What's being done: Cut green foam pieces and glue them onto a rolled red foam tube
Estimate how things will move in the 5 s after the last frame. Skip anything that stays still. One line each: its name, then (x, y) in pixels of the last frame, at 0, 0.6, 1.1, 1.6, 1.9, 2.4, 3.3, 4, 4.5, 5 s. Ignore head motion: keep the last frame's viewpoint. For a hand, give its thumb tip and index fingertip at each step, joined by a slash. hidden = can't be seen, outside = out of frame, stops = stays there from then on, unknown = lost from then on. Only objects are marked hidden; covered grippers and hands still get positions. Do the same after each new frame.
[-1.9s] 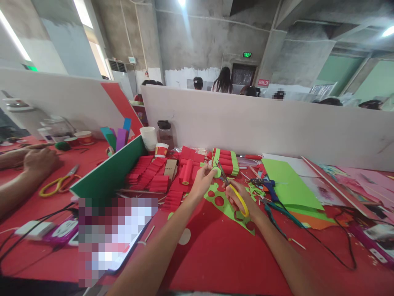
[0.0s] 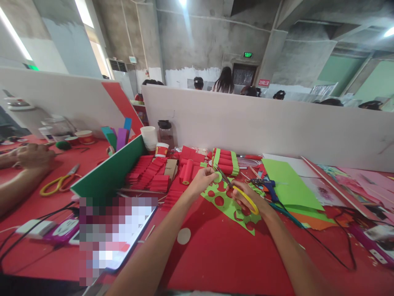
yellow-handled scissors: (238, 190) (238, 190) (238, 190) (237, 188) (235, 189) (235, 189) (236, 190) (242, 180) stops
small green foam circle: (218, 177) (218, 176) (217, 174) (217, 174) (214, 174) (215, 175) (216, 177) (222, 185) hidden hidden
left hand: (220, 175)/(214, 178) (220, 175)/(215, 179) (220, 173)/(214, 176) (220, 172)/(216, 176) (220, 172)/(218, 177) (223, 173)/(220, 178) (224, 175)/(221, 180) (230, 186)/(222, 189) (223, 175)/(221, 181) (230, 181)/(224, 186)
right hand: (231, 190)/(230, 193) (228, 193)/(230, 193) (229, 191)/(231, 192) (231, 188)/(229, 190) (230, 190)/(227, 191) (230, 190)/(226, 191) (227, 194)/(227, 192) (229, 185)/(230, 180) (233, 181)/(235, 175) (230, 181)/(233, 176)

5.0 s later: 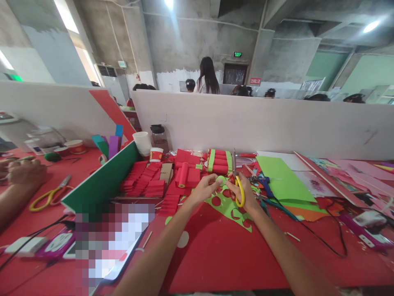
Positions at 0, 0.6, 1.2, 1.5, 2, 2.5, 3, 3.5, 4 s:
yellow-handled scissors: (238, 180) (227, 190) (228, 190) (228, 190) (228, 189) (230, 187) (231, 188) (232, 188) (235, 190)
small green foam circle: (220, 181) (211, 172) (211, 172) (211, 173) (212, 173) (212, 174) (213, 175) (213, 176) (209, 169)
left hand: (225, 181)/(220, 187) (216, 171)/(214, 176) (215, 171)/(214, 176) (216, 171)/(214, 177) (216, 172)/(214, 177) (217, 172)/(216, 177) (218, 175)/(214, 180) (218, 175)/(215, 181) (211, 168)/(210, 175)
right hand: (225, 181)/(228, 176) (218, 189)/(221, 192) (220, 187)/(221, 192) (220, 188)/(219, 191) (219, 187)/(222, 193) (222, 183)/(221, 186) (226, 188)/(222, 189) (225, 187)/(222, 190) (225, 187)/(230, 186)

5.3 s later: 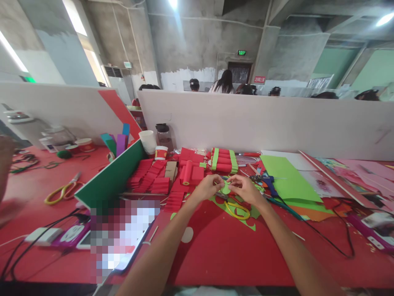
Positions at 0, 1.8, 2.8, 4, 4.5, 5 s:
rolled red foam tube with green trim: (199, 166) hidden (226, 181) (227, 187) (228, 187) (208, 165)
right hand: (228, 188)/(226, 184) (232, 184)/(236, 185) (234, 179)/(232, 176) (233, 184)/(230, 183) (232, 183)/(229, 182) (232, 181)/(233, 176)

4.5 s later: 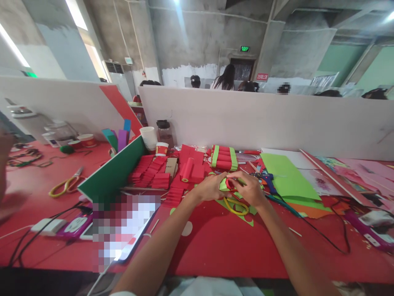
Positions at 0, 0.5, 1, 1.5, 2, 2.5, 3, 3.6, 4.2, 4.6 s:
rolled red foam tube with green trim: (227, 183) (207, 161) (207, 163) (210, 164) (216, 169) (217, 170) (218, 171) (224, 175) stops
blue hot glue gun: (267, 178) (267, 178) (267, 178) (267, 178) (266, 176) (268, 173) (264, 160) (255, 158) (254, 159) (258, 156)
left hand: (232, 197)/(231, 181) (220, 168)/(213, 160) (221, 169)/(213, 162) (221, 171)/(216, 162) (225, 178)/(220, 163) (226, 178)/(221, 166) (227, 180)/(223, 171) (232, 185)/(235, 165) stops
right hand: (232, 180)/(229, 179) (232, 178)/(232, 173) (211, 206)/(211, 203) (224, 185)/(221, 185) (264, 180)/(271, 181) (268, 179)/(272, 185) (266, 166)/(266, 168) (257, 166)/(258, 166) (257, 166)/(257, 165) (260, 164)/(262, 164)

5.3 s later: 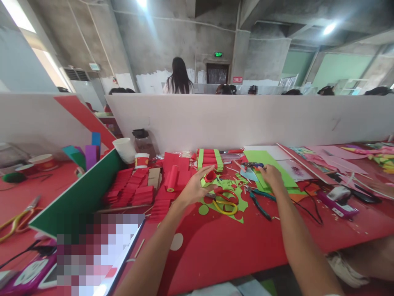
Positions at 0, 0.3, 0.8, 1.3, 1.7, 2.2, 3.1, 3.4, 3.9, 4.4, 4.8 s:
left hand: (220, 187)/(218, 167) (220, 187)/(218, 167) (221, 191)/(221, 170) (221, 192)/(222, 171) (216, 186)/(215, 167) (210, 190)/(217, 173) (216, 185)/(212, 175) (216, 186)/(212, 173) (216, 187)/(212, 181) (211, 184)/(209, 175) (213, 184)/(209, 179)
right hand: (259, 167)/(262, 171) (258, 170)/(262, 170) (233, 168)/(228, 168) (225, 172)/(225, 174) (238, 167)/(239, 169) (235, 173)/(232, 174) (235, 170)/(234, 174) (234, 174)/(235, 175) stops

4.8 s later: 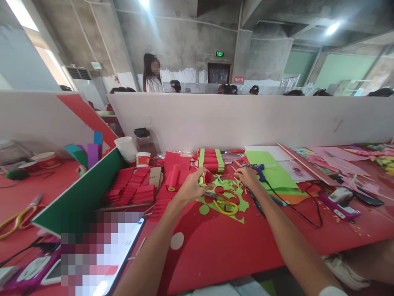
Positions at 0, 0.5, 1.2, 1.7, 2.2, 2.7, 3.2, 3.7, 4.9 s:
rolled red foam tube with green trim: (206, 178) (207, 178) (207, 178) (205, 179) (206, 178) (201, 171) (208, 160) (203, 160) (206, 178)
blue hot glue gun: (259, 169) (259, 169) (259, 169) (259, 169) (257, 168) (246, 169) (244, 175) (244, 175) (261, 155)
left hand: (214, 184)/(210, 179) (213, 185)/(210, 180) (214, 185)/(210, 180) (213, 185)/(209, 182) (215, 186)/(210, 178) (213, 176)/(206, 170) (225, 168)/(216, 157) (216, 168)/(207, 161) (210, 186)/(209, 177)
right hand: (236, 174)/(235, 177) (233, 175)/(236, 176) (236, 175)/(233, 175) (236, 172)/(235, 175) (257, 173)/(264, 178) (245, 169)/(247, 172) unknown

